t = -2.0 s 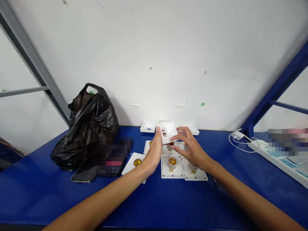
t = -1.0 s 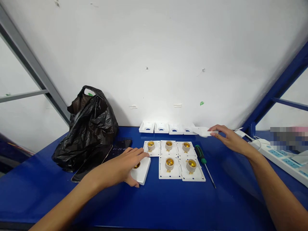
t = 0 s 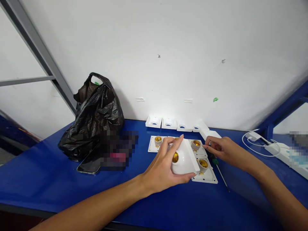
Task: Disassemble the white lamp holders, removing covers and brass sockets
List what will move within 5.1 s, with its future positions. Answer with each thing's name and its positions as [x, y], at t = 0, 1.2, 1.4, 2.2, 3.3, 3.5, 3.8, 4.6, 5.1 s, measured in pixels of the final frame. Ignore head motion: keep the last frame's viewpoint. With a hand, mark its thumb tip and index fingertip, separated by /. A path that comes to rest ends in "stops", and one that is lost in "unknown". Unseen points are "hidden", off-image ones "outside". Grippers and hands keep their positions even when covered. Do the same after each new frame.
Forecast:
white square lamp holder cover: [183, 158] [178, 152] [177, 151] [180, 154] [184, 150] [183, 152] [182, 148] [186, 157] [181, 150]
white base plate with brass socket: [176, 157] [170, 151] [170, 150] [173, 154] [183, 148] [182, 149] [177, 145] [185, 156] [175, 148]
green-handled screwdriver: [216, 163] [220, 167] [205, 165] [201, 175] [207, 167] [207, 167] [205, 162] [210, 167] [213, 144]
left hand: [193, 177]/[184, 134] [190, 165]/[178, 132] [189, 164]/[177, 132] [190, 172]/[182, 136] [188, 167]/[179, 135] [188, 168]/[181, 136] [186, 161]/[178, 138] [187, 180]/[187, 138] [190, 168]/[176, 140]
right hand: [202, 147]/[207, 152] [211, 157]/[203, 145] [201, 149]/[197, 148] [188, 155]/[192, 155] [191, 145]/[193, 150] [191, 144]/[192, 152] [194, 141]/[191, 146] [194, 146]/[196, 152] [214, 127]/[214, 136]

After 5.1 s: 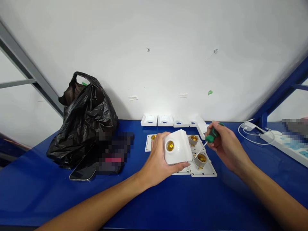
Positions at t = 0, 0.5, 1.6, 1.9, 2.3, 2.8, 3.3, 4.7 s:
white square lamp holder cover: [177, 148] [173, 144] [177, 147] [176, 147] [177, 147] [178, 150] [179, 149] [167, 116]
white base plate with brass socket: [171, 146] [166, 142] [171, 145] [171, 145] [172, 146] [172, 148] [172, 147] [191, 132]
green-handled screwdriver: [210, 139] [206, 129] [223, 144] [223, 163] [266, 169] stops
left hand: [189, 165]/[173, 137] [182, 155]/[168, 135] [185, 160]/[174, 136] [186, 160]/[174, 135] [187, 161]/[175, 135] [192, 168]/[178, 136] [192, 165]/[178, 136] [156, 104]/[161, 110]
right hand: [210, 120]/[210, 130] [219, 118]/[216, 124] [213, 125]/[214, 128] [206, 151]/[212, 154] [201, 144]/[199, 137] [189, 169]/[182, 133] [188, 166]/[183, 133] [199, 135]/[195, 121]

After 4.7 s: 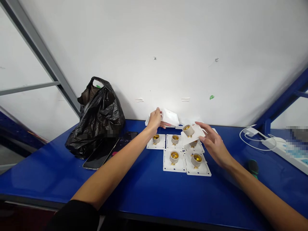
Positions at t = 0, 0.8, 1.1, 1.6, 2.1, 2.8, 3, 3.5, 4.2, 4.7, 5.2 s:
white square lamp holder cover: [169, 117] [175, 124] [169, 121] stops
white base plate with brass socket: [191, 133] [197, 127] [197, 126] [186, 136] [152, 159] [151, 155] stops
green-handled screwdriver: [253, 171] [253, 171] [253, 171] [253, 171] [253, 171] [253, 171] [246, 174] [198, 142] [200, 127] [202, 127] [198, 127]
left hand: [160, 106]/[164, 112] [176, 131]/[174, 130] [178, 124]/[175, 121] [187, 152]/[188, 121] [153, 173]/[160, 147] [179, 172]/[179, 152] [194, 172]/[191, 154] [188, 167]/[185, 154] [187, 170]/[189, 161] [187, 170]/[188, 161] [186, 170]/[189, 158]
right hand: [197, 136]/[195, 124] [203, 129]/[202, 120] [203, 129]/[203, 120] [193, 147]/[192, 127] [201, 132]/[199, 126] [238, 155]/[243, 155] [229, 151]/[230, 154] [196, 130]/[198, 135] [206, 126]/[209, 131] [209, 125]/[213, 129] [205, 125]/[209, 129]

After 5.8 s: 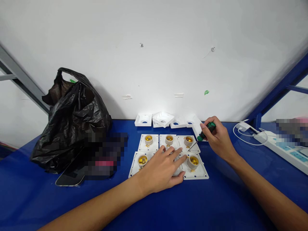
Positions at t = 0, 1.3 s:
green-handled screwdriver: [201, 137] [216, 152]
left hand: [186, 172]/[187, 156] [185, 184]/[179, 161]
right hand: [200, 124]/[205, 127] [206, 125]/[211, 131]

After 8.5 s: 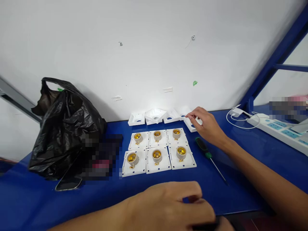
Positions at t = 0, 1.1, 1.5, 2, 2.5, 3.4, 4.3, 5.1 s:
green-handled screwdriver: [208, 154] [208, 154] [208, 154] [186, 134] [180, 142] [179, 142] [178, 143] [174, 146]
right hand: [189, 116]/[186, 119] [187, 142]/[202, 145] [195, 149]/[203, 145] [186, 124]/[184, 115] [182, 134]/[179, 119] [182, 135]/[184, 126] [180, 133]/[180, 127] [179, 146]/[168, 127]

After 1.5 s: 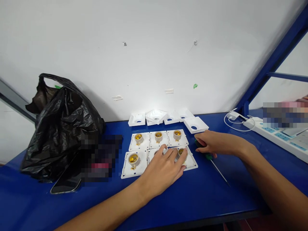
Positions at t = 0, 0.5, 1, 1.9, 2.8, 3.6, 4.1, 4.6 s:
green-handled screwdriver: [209, 156] [190, 136] [185, 143] [184, 144] [183, 145] [180, 147] [181, 144] [183, 145]
left hand: [185, 165]/[187, 151] [185, 182]/[180, 151] [182, 176]/[178, 153] [184, 174]/[178, 154] [184, 174]/[179, 153] [183, 173]/[179, 154] [183, 174]/[178, 152] [183, 181]/[176, 154]
right hand: [196, 151]/[204, 147] [189, 126]/[187, 118] [185, 136]/[183, 122] [185, 137]/[188, 128] [183, 135]/[184, 129] [183, 148]/[173, 129] [187, 140]/[188, 127] [190, 138]/[186, 132]

